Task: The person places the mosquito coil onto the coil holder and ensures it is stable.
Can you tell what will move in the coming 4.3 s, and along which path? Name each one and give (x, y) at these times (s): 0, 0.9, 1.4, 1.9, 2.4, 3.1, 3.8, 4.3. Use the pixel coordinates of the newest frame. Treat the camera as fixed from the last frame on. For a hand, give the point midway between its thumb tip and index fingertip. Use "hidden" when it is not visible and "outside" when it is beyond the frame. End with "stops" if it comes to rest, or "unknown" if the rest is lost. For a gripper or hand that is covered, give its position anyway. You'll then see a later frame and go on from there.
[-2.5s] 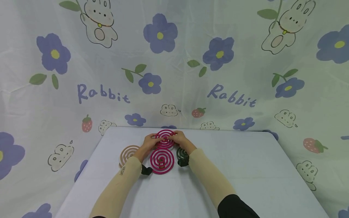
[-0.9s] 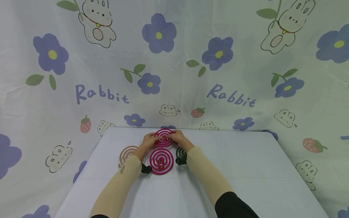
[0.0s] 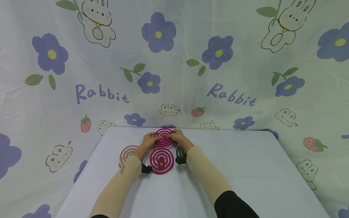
right hand: (164, 136) (164, 137) (165, 137) (165, 137) (166, 137) (170, 136) (179, 136) (186, 137)

